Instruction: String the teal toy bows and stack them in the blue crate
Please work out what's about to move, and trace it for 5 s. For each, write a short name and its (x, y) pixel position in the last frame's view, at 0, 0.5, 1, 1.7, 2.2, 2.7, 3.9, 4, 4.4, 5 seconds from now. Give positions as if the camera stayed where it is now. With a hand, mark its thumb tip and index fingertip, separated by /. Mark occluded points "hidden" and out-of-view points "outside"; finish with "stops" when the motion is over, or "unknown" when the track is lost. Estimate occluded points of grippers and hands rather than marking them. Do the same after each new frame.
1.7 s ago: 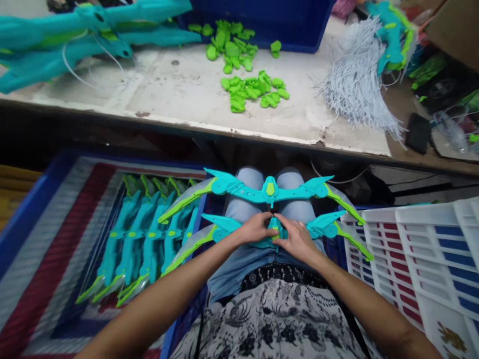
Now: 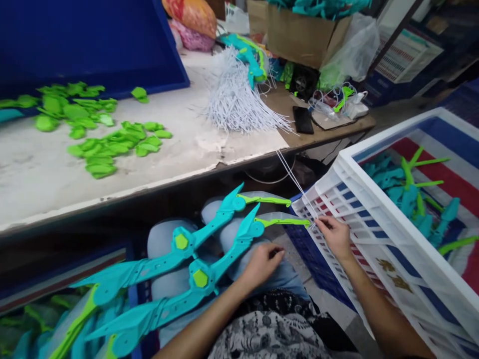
teal toy bow with green tips: (181, 241) (181, 241) (181, 241) (181, 241) (181, 241) (181, 241) (193, 242) (184, 240) (182, 241) (215, 220)
teal toy bow with green tips: (200, 279) (200, 279) (200, 279) (200, 279) (207, 285) (204, 299) (200, 293) stops
white bowstring: (296, 183) (292, 191) (293, 190) (236, 303) (269, 272) stops
white bowstring: (293, 177) (292, 181) (295, 179) (292, 186) (280, 182) (279, 178) (232, 214) (211, 227) (172, 270) (104, 320)
left hand: (283, 252)/(286, 253) (297, 236)/(300, 236) (306, 228)/(308, 233) unknown
right hand: (316, 218)/(315, 218) (316, 223)/(313, 223) (315, 222)/(313, 222) (316, 231)/(315, 233) (304, 205)/(303, 205) (293, 201)/(291, 202) (288, 205)/(292, 187) (287, 205)/(293, 186) (233, 217)/(230, 207) (163, 253)/(146, 247)

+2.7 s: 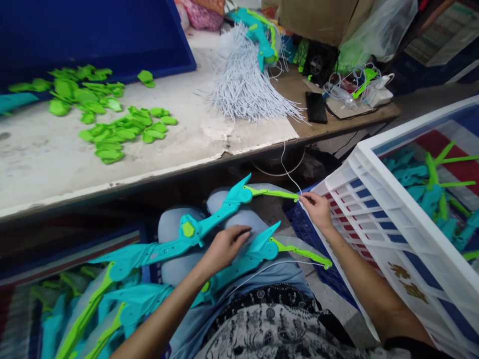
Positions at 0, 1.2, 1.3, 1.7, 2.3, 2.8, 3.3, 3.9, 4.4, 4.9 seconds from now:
teal toy bow with green tips: (188, 229) (197, 230) (188, 229) (179, 233) (206, 218) (196, 221) (190, 227) (80, 302) (53, 322) (32, 340)
white bowstring: (287, 172) (235, 206) (211, 218) (143, 275) (43, 343) (25, 324) (15, 331) outside outside outside
left hand: (251, 233)/(255, 230) (172, 214)/(169, 222) (86, 242)/(74, 257) (82, 288)/(104, 267) outside/(4, 343) outside outside outside outside outside
right hand: (301, 196)/(298, 197) (294, 200)/(300, 182) (294, 199)/(302, 180) (238, 209)/(234, 199) (169, 240)/(154, 233) (166, 239)/(156, 232) (171, 240)/(159, 233) outside outside outside

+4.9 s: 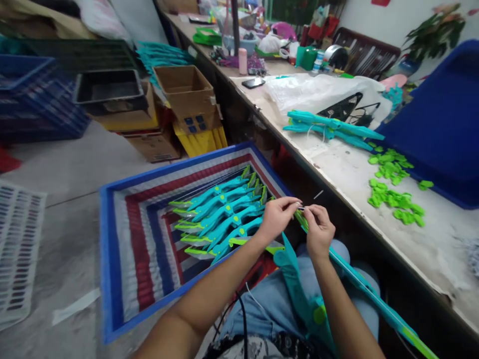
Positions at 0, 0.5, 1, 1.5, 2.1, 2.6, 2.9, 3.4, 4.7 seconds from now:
teal toy bow with green tips: (317, 315) (317, 315) (317, 315) (317, 315) (312, 316) (326, 335) (329, 339) outside outside
white bowstring: (253, 297) (253, 297) (253, 297) (253, 297) (260, 307) (285, 333) (286, 322) (290, 338) (288, 331)
white bowstring: (302, 207) (304, 208) (307, 214) (374, 321) (296, 240) stops
left hand: (298, 204)/(302, 205) (302, 205)/(301, 208) (304, 213)/(308, 212) (306, 219)/(310, 220) (259, 285)/(258, 288) (258, 240)/(253, 240) (263, 233)/(260, 235) (274, 263)/(266, 262) (274, 241)/(275, 246)
right hand: (305, 209)/(303, 210) (304, 210)/(301, 199) (309, 211)/(303, 211) (316, 215)/(310, 216) (257, 248)/(254, 232) (270, 254)/(266, 237) (271, 254)/(268, 237) (270, 267)/(269, 259) (291, 246)/(279, 252)

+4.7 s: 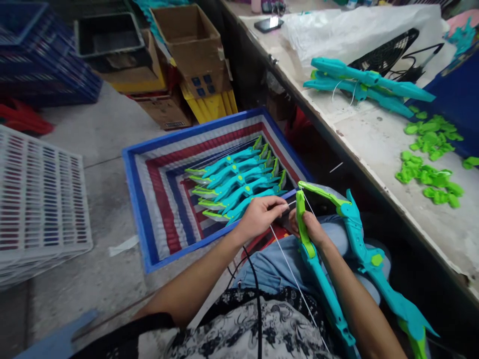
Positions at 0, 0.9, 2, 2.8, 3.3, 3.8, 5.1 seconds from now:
teal toy bow with green tips: (338, 317) (338, 317) (333, 304) (333, 289) (344, 313) (346, 315) (353, 321)
white bowstring: (296, 283) (301, 278) (328, 263) (358, 264) (341, 285) (347, 291) (361, 293)
left hand: (287, 206)/(288, 211) (293, 201)/(296, 205) (296, 199)/(296, 195) (308, 181)/(303, 181) (318, 192)/(308, 195) (315, 187)/(309, 191) (302, 206)/(307, 194)
right hand: (303, 213)/(291, 219) (301, 214)/(290, 219) (299, 196)/(299, 201) (304, 202)/(297, 204) (313, 193)/(306, 189) (316, 191)/(309, 183) (353, 215)/(348, 211)

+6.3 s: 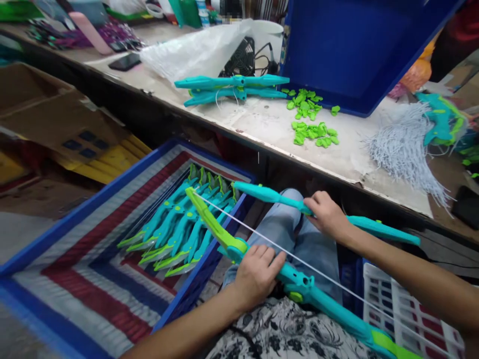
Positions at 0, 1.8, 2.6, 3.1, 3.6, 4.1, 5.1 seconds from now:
teal toy bow with green tips: (314, 210) (175, 199) (187, 216) (192, 223) (193, 219) hidden hidden
teal toy bow with green tips: (298, 285) (187, 201) (203, 219) (210, 227) (207, 226) hidden hidden
left hand: (276, 267)/(284, 255) (185, 213)/(186, 213) unknown
right hand: (306, 213)/(302, 208) (252, 220)/(245, 210) (220, 265)/(218, 261) (228, 260)/(227, 256) (233, 251)/(233, 247) outside unknown

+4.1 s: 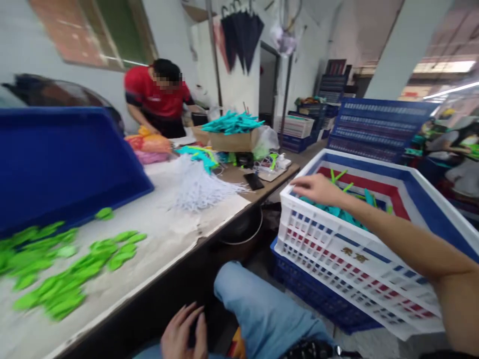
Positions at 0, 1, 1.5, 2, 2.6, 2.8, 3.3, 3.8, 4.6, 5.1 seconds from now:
bunch of teal toy bows: hidden (331, 177) (331, 172) (332, 168) (338, 155) (340, 140) (310, 127) hidden hidden outside
left hand: (198, 324)/(202, 309) (297, 208)/(298, 192) (303, 211)/(300, 195) (301, 199)/(303, 194) (307, 182)/(306, 177) (300, 172)/(300, 162) (227, 191)/(193, 166) unknown

